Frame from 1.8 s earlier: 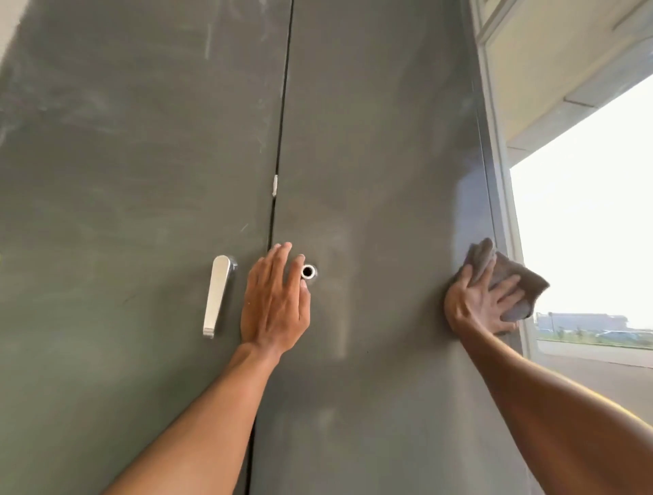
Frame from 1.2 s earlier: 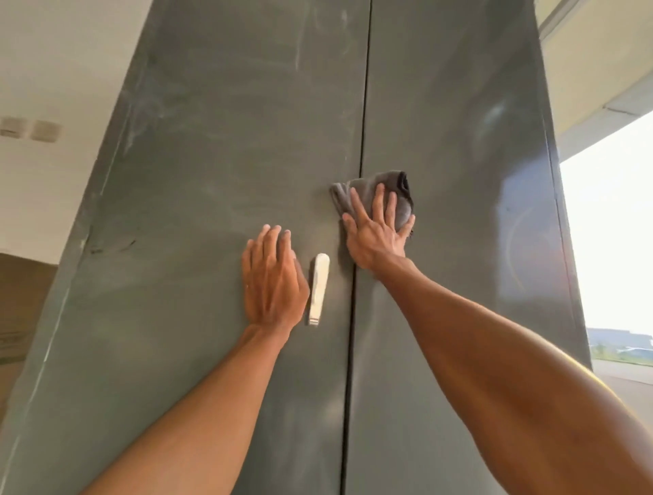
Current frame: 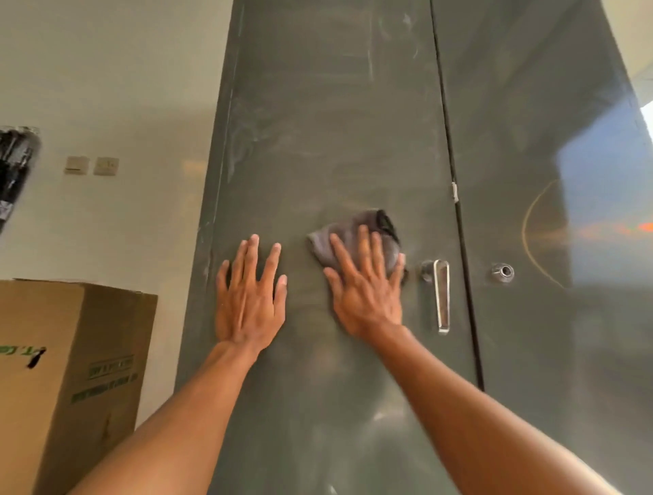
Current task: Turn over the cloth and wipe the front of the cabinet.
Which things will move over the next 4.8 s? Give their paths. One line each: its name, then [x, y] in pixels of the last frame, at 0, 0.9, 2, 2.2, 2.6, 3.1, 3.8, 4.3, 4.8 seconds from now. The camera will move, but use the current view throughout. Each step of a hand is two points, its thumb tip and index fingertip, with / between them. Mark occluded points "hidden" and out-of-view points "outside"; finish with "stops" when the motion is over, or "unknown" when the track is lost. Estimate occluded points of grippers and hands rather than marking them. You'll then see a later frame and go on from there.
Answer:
grey cloth with black trim: [357, 243] [268, 197] [322, 240] [394, 265] [223, 131] [260, 90] outside outside outside
left hand: [276, 279]/[269, 248] [204, 300]/[191, 268] [213, 286]/[207, 254] [214, 269]/[208, 237] [201, 189]/[194, 165] [239, 78]/[226, 55] outside outside outside
right hand: [340, 268]/[351, 235] [240, 219]/[248, 188] [310, 265]/[326, 238] [352, 248]/[380, 233] [224, 153]/[207, 134] [252, 112]/[243, 117] outside outside outside

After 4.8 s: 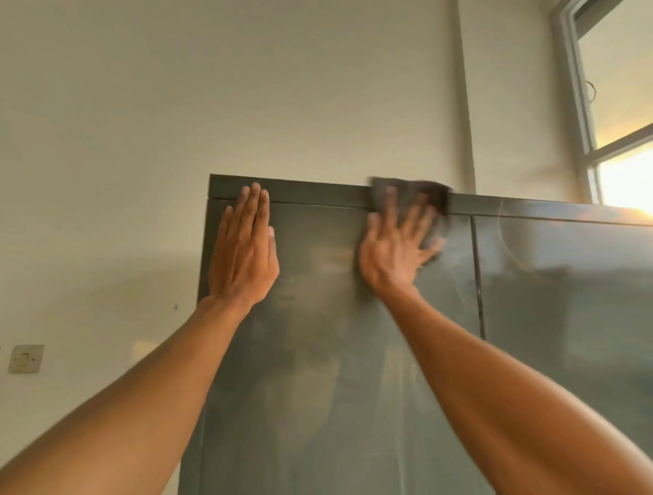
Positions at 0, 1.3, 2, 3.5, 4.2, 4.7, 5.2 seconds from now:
grey cloth with black trim: [410, 209] [497, 325] [514, 400] outside outside outside outside
left hand: [266, 229]/[259, 193] [244, 317]/[238, 281] [249, 406]/[236, 366] outside outside outside outside
right hand: [366, 221]/[380, 192] [458, 322]/[483, 307] [468, 400]/[496, 380] outside outside outside outside

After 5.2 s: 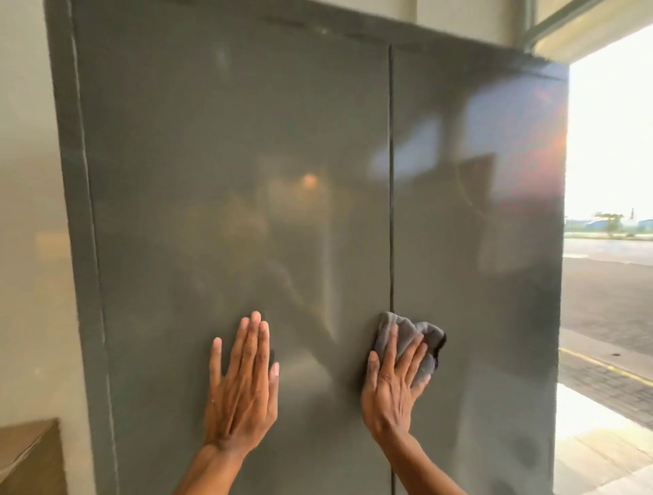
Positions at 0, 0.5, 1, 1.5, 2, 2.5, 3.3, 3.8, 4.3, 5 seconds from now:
grey cloth with black trim: [408, 345] [417, 99] [551, 83] [454, 100] [568, 121] [524, 171] [529, 194] [567, 107] [563, 196] [555, 366]
left hand: [270, 356]/[253, 316] [366, 130]/[343, 89] [407, 88]/[388, 52] [407, 100]/[391, 66] [421, 105]/[403, 73] [432, 157]/[423, 125] [453, 206]/[433, 180] [521, 164]/[510, 139] [519, 240]/[510, 215] [517, 408]/[509, 383]
right hand: [374, 349]/[395, 320] [390, 122]/[396, 86] [525, 89]/[542, 66] [438, 136]/[433, 106] [526, 129]/[543, 106] [506, 193]/[511, 167] [514, 217]/[515, 190] [551, 121]/[555, 98] [546, 214]/[548, 190] [540, 385]/[541, 362]

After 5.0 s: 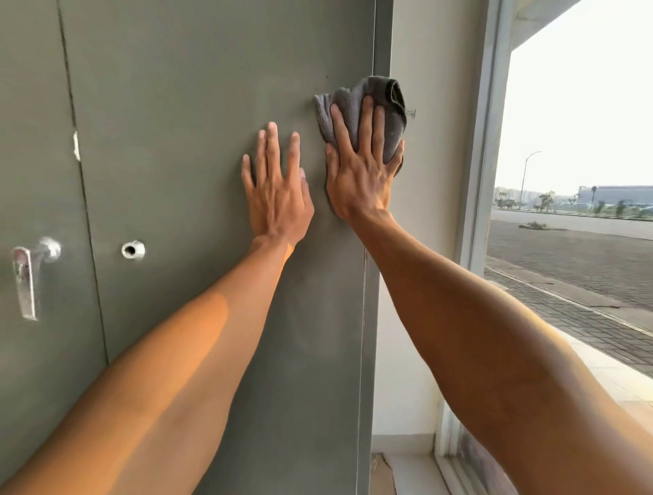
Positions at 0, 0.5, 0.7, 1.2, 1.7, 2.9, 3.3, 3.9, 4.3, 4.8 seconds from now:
grey cloth with black trim: [362, 118] [355, 242] [355, 292] [350, 407] outside outside outside hidden hidden hidden
left hand: [295, 176]/[289, 141] [296, 282]/[296, 248] [309, 323]/[307, 289] [310, 435]/[305, 408] outside/[306, 490] outside outside unknown
right hand: [337, 149]/[343, 114] [334, 263]/[341, 229] [333, 312]/[340, 280] [327, 432]/[335, 400] outside/[335, 493] outside outside unknown

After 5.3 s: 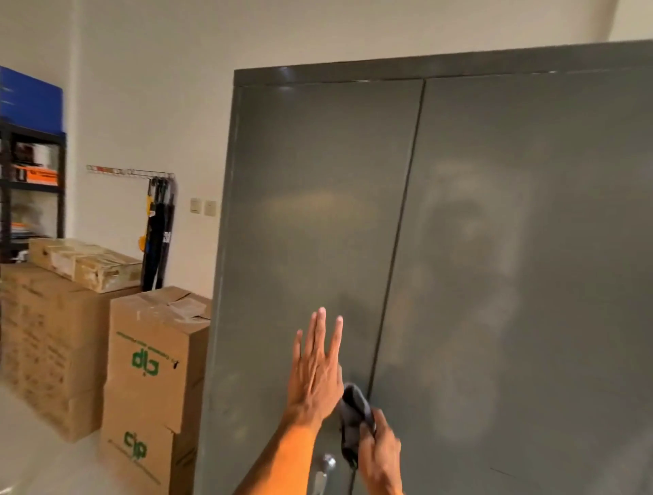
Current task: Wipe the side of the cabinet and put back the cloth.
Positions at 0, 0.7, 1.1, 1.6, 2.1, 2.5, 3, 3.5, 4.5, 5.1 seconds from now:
grey cloth with black trim: hidden [177, 245] [171, 207] [199, 221] [226, 218] [250, 228] [259, 228] [268, 225] [267, 224] [261, 226]

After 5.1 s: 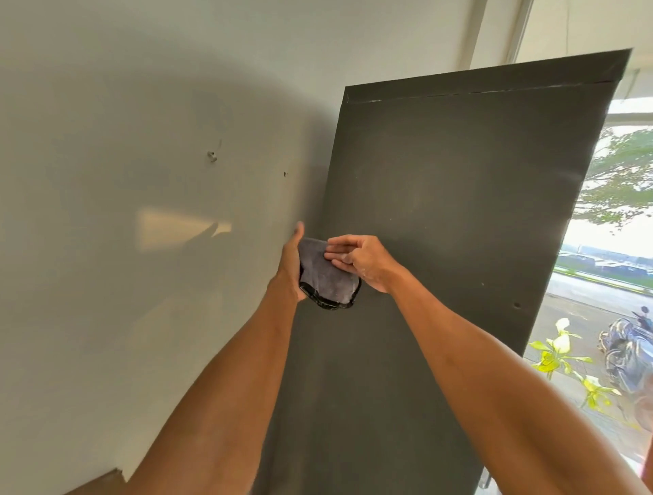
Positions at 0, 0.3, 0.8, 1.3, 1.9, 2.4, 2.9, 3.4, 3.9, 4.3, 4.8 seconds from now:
grey cloth with black trim: [328, 274] [319, 269] [322, 285] [325, 221] [353, 152] [399, 127] [455, 121] [360, 130] [503, 109] [496, 152] [544, 121]
left hand: [309, 231]/[335, 253] [312, 243]/[323, 251] [320, 258]/[329, 269] [336, 196]/[341, 207] [386, 155]/[375, 126] [417, 138]/[403, 105] [485, 144]/[490, 104] [394, 122]/[377, 97] [541, 129]/[546, 82] [523, 186]/[545, 141] [567, 163]/[604, 113]
right hand: [346, 264]/[331, 248] [345, 255]/[349, 242] [319, 296]/[322, 282] [402, 238]/[403, 225] [444, 162]/[451, 138] [449, 160]/[467, 129] [488, 162]/[511, 130] [475, 164]/[505, 126] [533, 166]/[577, 128] [532, 197]/[582, 157] [525, 205]/[590, 170]

